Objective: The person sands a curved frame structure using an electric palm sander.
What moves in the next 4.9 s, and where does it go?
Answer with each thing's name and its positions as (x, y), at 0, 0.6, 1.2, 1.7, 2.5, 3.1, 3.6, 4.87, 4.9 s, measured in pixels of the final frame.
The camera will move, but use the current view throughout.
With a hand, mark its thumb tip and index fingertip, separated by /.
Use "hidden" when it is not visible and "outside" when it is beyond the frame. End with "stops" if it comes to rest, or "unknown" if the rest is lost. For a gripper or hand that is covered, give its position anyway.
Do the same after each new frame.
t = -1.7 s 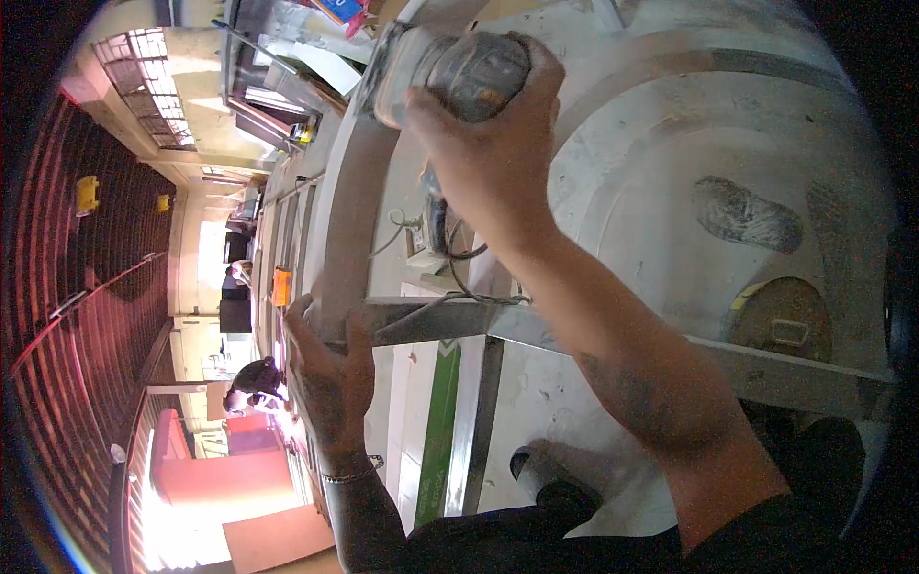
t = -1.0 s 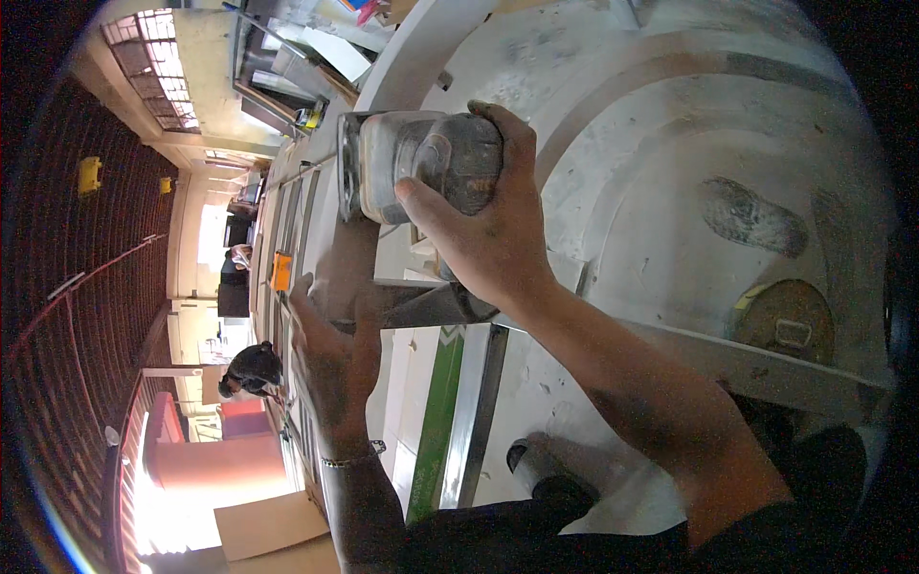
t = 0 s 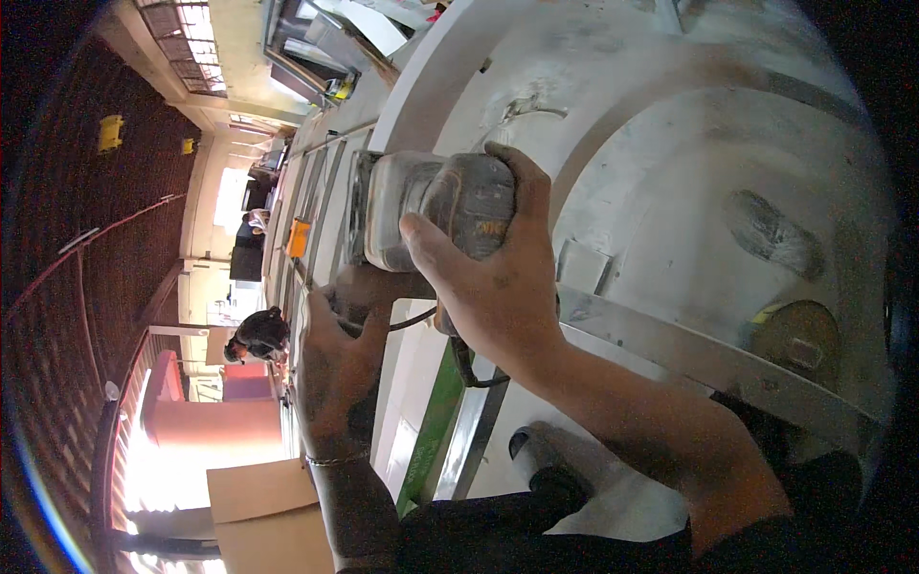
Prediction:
grey and orange corded palm sander: (434, 208) (427, 217) (416, 227) (478, 127) (466, 137) (456, 156) (421, 204) (408, 243) (412, 243)
right hand: (421, 213)/(503, 143) (408, 230)/(479, 151) (402, 242)/(478, 154) (454, 133)/(539, 87) (451, 160)/(529, 76) (487, 198)/(477, 97) (457, 246)/(415, 147) (441, 288)/(422, 173) (445, 288)/(426, 176)

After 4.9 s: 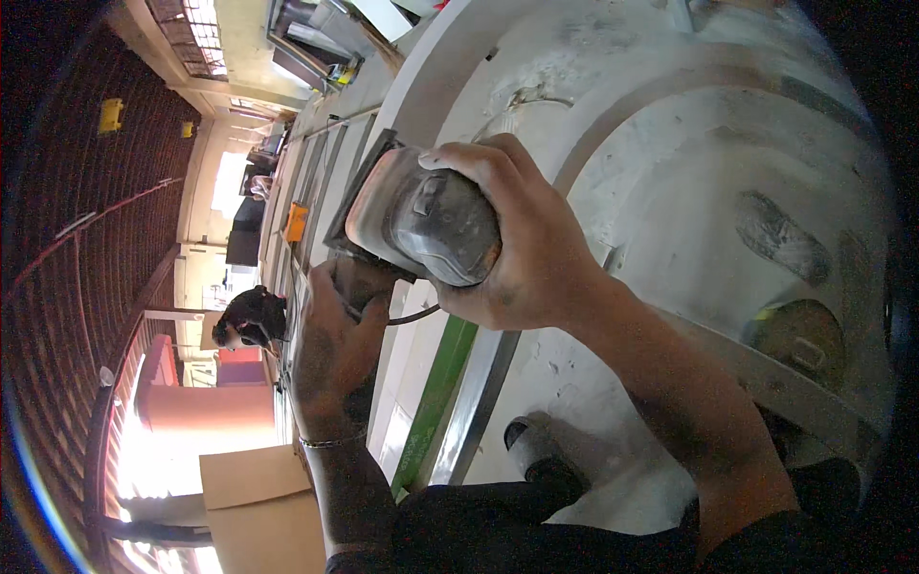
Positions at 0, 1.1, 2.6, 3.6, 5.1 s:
grey and orange corded palm sander: (418, 218) (410, 234) (394, 211) (502, 84) (489, 126)
left hand: (385, 289)/(342, 264) (381, 308)/(341, 267) (390, 303)/(343, 258) (386, 284)/(337, 268) (385, 268)/(357, 243)
right hand: (449, 267)/(436, 147) (444, 285)/(427, 163) (417, 275)/(412, 151) (491, 118)/(564, 46) (475, 84)/(546, 72)

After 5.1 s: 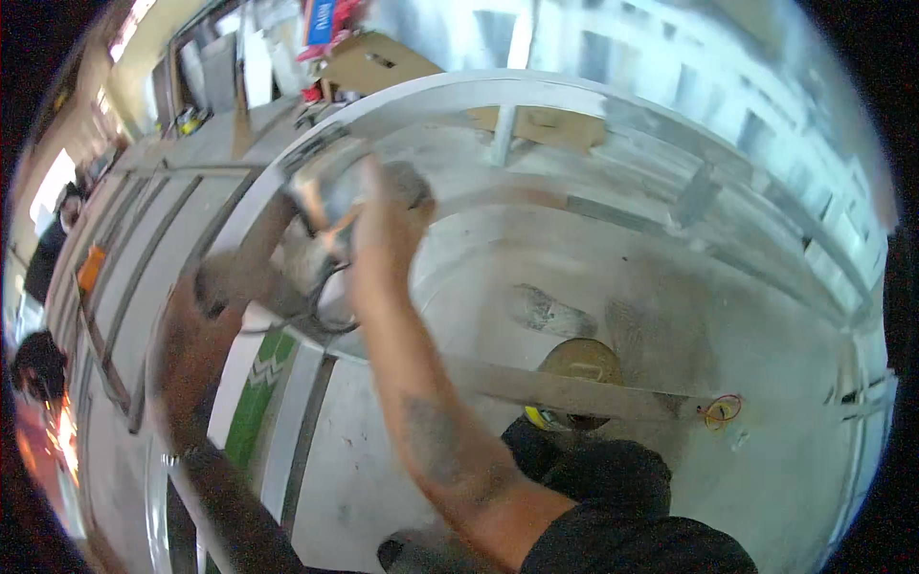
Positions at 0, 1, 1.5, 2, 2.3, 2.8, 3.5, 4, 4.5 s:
grey and orange corded palm sander: (352, 195) (380, 156) (373, 169) (384, 157) (419, 147) (370, 167) (420, 137) (390, 147) (381, 138)
left hand: (233, 293)/(206, 268) (248, 270)/(225, 275) (241, 278)/(228, 273) (242, 278)/(225, 282) (237, 280)/(232, 270) (237, 271)/(229, 275) (249, 284)/(226, 275) (238, 289)/(211, 258) (233, 290)/(204, 254)
right hand: (366, 159)/(401, 169) (422, 139)/(427, 138) (416, 140)/(409, 142) (421, 130)/(435, 132) (438, 123)/(463, 131) (402, 147)/(424, 150) (447, 117)/(480, 134) (417, 126)/(471, 142) (410, 118)/(462, 133)

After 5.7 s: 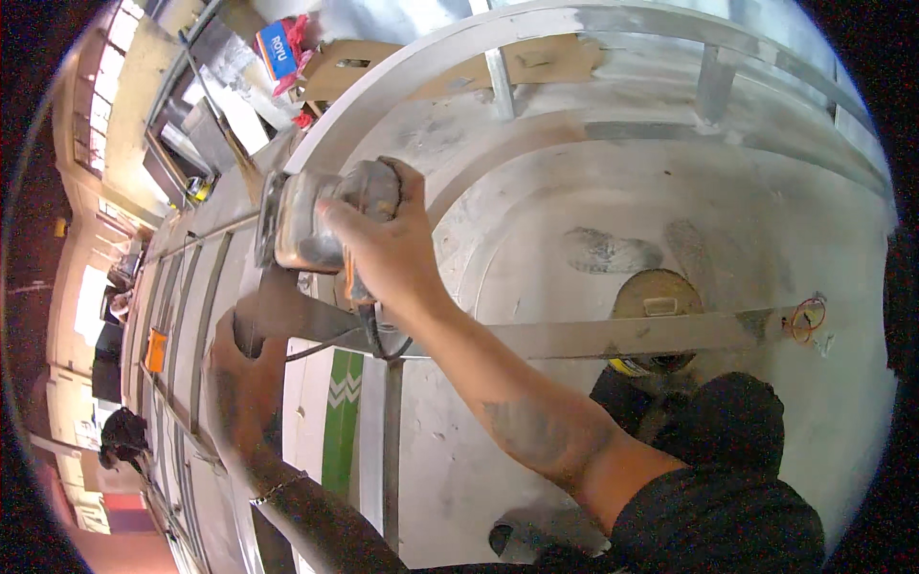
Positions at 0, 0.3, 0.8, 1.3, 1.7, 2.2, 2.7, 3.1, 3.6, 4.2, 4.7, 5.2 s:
grey and orange corded palm sander: (324, 217) (332, 199) (397, 134) (395, 135) (373, 182) (397, 134) (437, 99) (401, 135) (399, 143) (437, 106) (390, 141) (377, 135)
left hand: (277, 327)/(239, 303) (276, 329)/(239, 303) (283, 328)/(252, 302) (286, 322)/(258, 304) (288, 304)/(273, 312) (285, 306)/(274, 308) (286, 319)/(279, 314) (288, 305)/(281, 294) (290, 303)/(283, 294) (282, 313)/(281, 319) (276, 311)/(278, 317) (291, 314)/(267, 302)
right hand: (329, 202)/(379, 163) (331, 187)/(386, 152) (399, 124)/(454, 123) (398, 128)/(454, 103) (378, 202)/(409, 121) (400, 159)/(434, 83) (430, 112)/(489, 65) (408, 159)/(452, 84) (405, 168)/(443, 91) (430, 118)/(488, 70) (389, 160)/(431, 86) (371, 146)/(421, 77)

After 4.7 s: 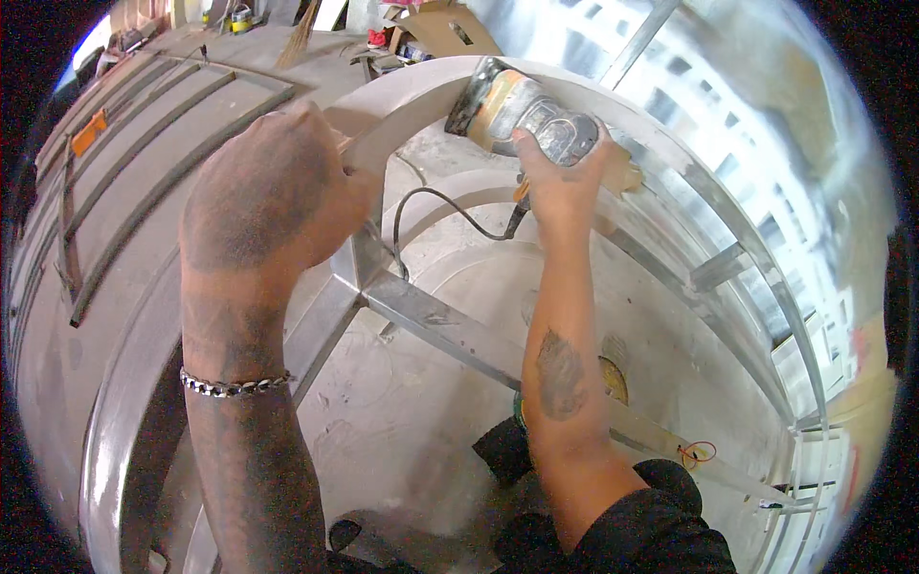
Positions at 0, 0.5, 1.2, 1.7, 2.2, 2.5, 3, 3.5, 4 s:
grey and orange corded palm sander: (520, 116) (520, 104) (550, 108) (471, 85) (506, 73) (553, 81) (546, 92) (474, 101) (538, 102)
left hand: (338, 153)/(313, 163) (337, 172)/(305, 139) (344, 167)/(312, 154) (327, 167)/(299, 166) (341, 169)/(315, 165) (340, 165)/(311, 164) (344, 180)/(313, 147) (332, 173)/(300, 154) (341, 175)/(294, 149)
right hand: (512, 129)/(581, 113) (520, 108)/(582, 102) (567, 88)/(620, 110) (489, 52)/(536, 7) (516, 35)/(548, 3) (555, 37)/(602, 21) (557, 57)/(611, 48) (485, 106)/(543, 27) (544, 101)/(603, 91)

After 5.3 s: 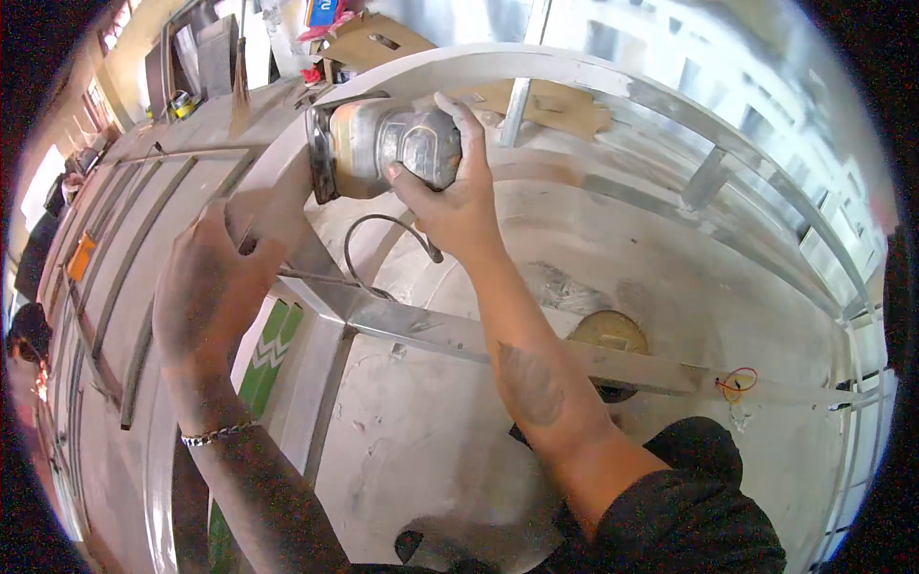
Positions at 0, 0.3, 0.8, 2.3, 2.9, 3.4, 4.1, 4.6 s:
grey and orange corded palm sander: (383, 146) (428, 115) (402, 143) (456, 113) (450, 119) (463, 114) (471, 109) (460, 111)
left hand: (264, 238)/(235, 222) (266, 238)/(235, 221) (267, 235)/(236, 221) (259, 239)/(223, 203) (255, 241)/(224, 205) stops
right hand: (390, 169)/(440, 96) (426, 120)/(489, 86) (403, 160)/(460, 108) (453, 118)/(523, 103) (440, 132)/(512, 96) (464, 145)/(498, 90) (478, 142)/(495, 86) (465, 143)/(481, 87)

